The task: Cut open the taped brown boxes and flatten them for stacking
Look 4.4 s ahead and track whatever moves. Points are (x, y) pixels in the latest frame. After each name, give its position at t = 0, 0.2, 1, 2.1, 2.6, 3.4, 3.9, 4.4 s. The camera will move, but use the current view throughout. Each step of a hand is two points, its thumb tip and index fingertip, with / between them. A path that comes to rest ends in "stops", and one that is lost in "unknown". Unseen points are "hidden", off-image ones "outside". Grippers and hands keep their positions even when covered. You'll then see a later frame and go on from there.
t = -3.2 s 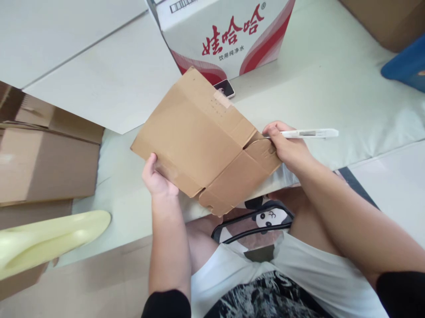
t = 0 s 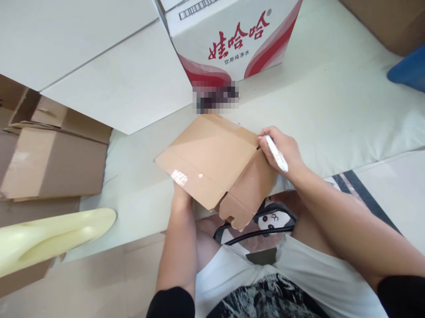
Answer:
white utility knife: (276, 153) (290, 144) (273, 150) (321, 140) (402, 212) (355, 66) (148, 147) (39, 184)
small brown cardboard box: (218, 168) (225, 164) (230, 159) (211, 137) (274, 129) (325, 30) stops
right hand: (258, 140)/(258, 140) (273, 128)/(274, 130) (263, 138)/(259, 136) (301, 121)/(303, 125) (321, 168)/(342, 171) (324, 75)/(324, 72) (135, 151)/(138, 149) (45, 178)/(22, 185)

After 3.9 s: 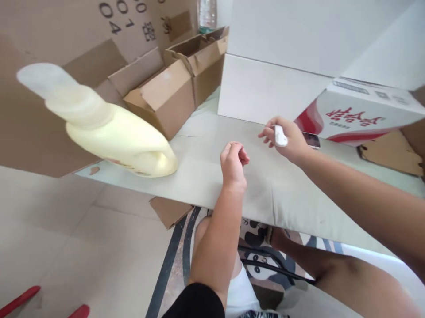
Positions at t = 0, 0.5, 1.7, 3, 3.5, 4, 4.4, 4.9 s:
white utility knife: (280, 135) (161, 99) outside (354, 214) (374, 219) (376, 215) (373, 229) outside
small brown cardboard box: (159, 95) (154, 93) (280, 188) (266, 189) (266, 165) (303, 180) (279, 191) (296, 201)
left hand: (240, 146)/(239, 150) (209, 141)/(209, 151) (294, 140)/(277, 135) (281, 151)/(287, 149) unknown
right hand: (261, 131)/(266, 131) (167, 98)/(155, 90) (375, 230)/(390, 222) (327, 196)/(338, 193) (345, 202)/(345, 195) (343, 196)/(355, 191) (342, 211)/(342, 202) (417, 192)/(395, 188)

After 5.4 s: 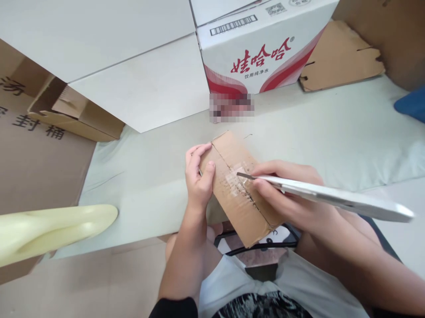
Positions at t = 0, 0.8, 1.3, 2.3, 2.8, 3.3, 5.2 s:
white utility knife: (325, 195) (297, 202) (315, 201) (292, 168) (296, 168) (312, 165) (329, 173)
small brown cardboard box: (242, 188) (241, 189) (239, 188) (220, 177) (225, 166) (232, 155) (227, 173)
right hand: (258, 178)/(253, 180) (247, 179)/(236, 176) (257, 193)/(257, 201) (258, 159)/(269, 153) (259, 163)/(282, 150) (273, 153)/(300, 144) (283, 159)/(307, 151)

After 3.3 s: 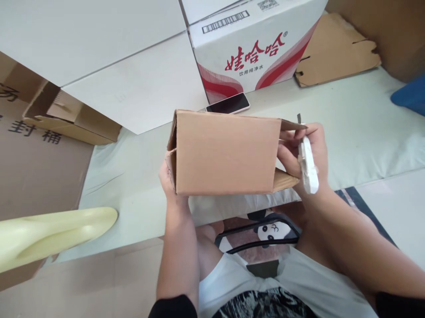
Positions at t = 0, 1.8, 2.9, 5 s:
white utility knife: (307, 162) (322, 169) (320, 154) (308, 159)
small brown cardboard box: (227, 154) (222, 172) (227, 154) (211, 142)
left hand: (167, 151)/(181, 148) (179, 174)/(164, 179) (141, 156)/(159, 165) (165, 165)/(136, 147)
right hand: (267, 150)/(294, 141) (276, 156)/(301, 147) (283, 136)/(292, 141) (272, 145)/(291, 143)

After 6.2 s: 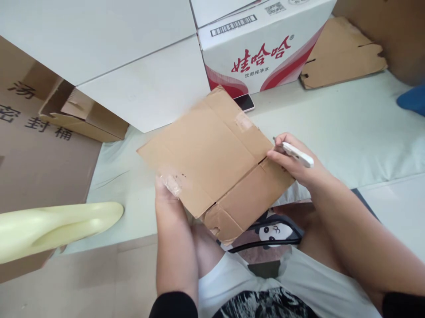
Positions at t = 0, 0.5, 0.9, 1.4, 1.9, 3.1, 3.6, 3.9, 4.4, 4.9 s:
white utility knife: (296, 154) (307, 148) (329, 158) (367, 120) (399, 89) (85, 136) (223, 198) (287, 244) (278, 196) (279, 180)
small brown cardboard box: (218, 164) (208, 150) (229, 137) outside (340, 52) stops
small brown cardboard box: (83, 113) (83, 113) (83, 113) (83, 113) (83, 113) (79, 110) (189, 189) (200, 199) (212, 171) (207, 172)
left hand: (162, 153)/(180, 153) (161, 154)/(166, 150) (155, 155)/(166, 148) (171, 155)/(183, 147) (171, 153)/(183, 154) (95, 200)/(102, 204) (76, 205)/(78, 193) (142, 168)/(150, 184) (149, 161)/(155, 168) (148, 171)/(154, 172)
right hand: (263, 154)/(277, 148) (269, 146)/(275, 144) (278, 145)/(283, 146) outside (355, 88)/(374, 83) (80, 134)/(77, 134) (197, 184)/(214, 188) (246, 212)/(253, 226) (251, 191)/(260, 187) (245, 174)/(259, 171)

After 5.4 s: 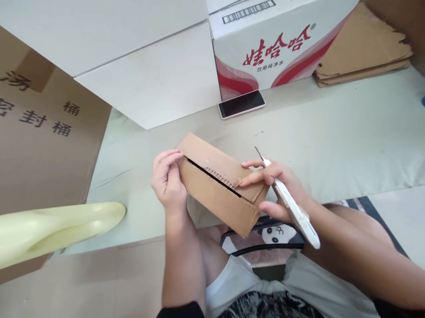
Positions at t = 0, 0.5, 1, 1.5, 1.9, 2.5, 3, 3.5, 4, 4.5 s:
white utility knife: (291, 205) (302, 164) (300, 182) (303, 176) (274, 188) (271, 192) (272, 188) (277, 185) (348, 183) (341, 171)
small brown cardboard box: (220, 184) (221, 188) (211, 154) (255, 155) (236, 169) (228, 174) (238, 175) (236, 179) (265, 198) (285, 209)
left hand: (174, 162)/(181, 156) (183, 163)/(192, 155) unknown
right hand: (249, 211)/(266, 189) (265, 155)/(278, 152) (263, 172)/(275, 157) (270, 169)/(281, 154) (248, 187)/(255, 169) (245, 188)/(252, 175) (245, 187)/(252, 173) (249, 189)/(256, 170) (301, 149)/(305, 157) (268, 160)/(266, 154)

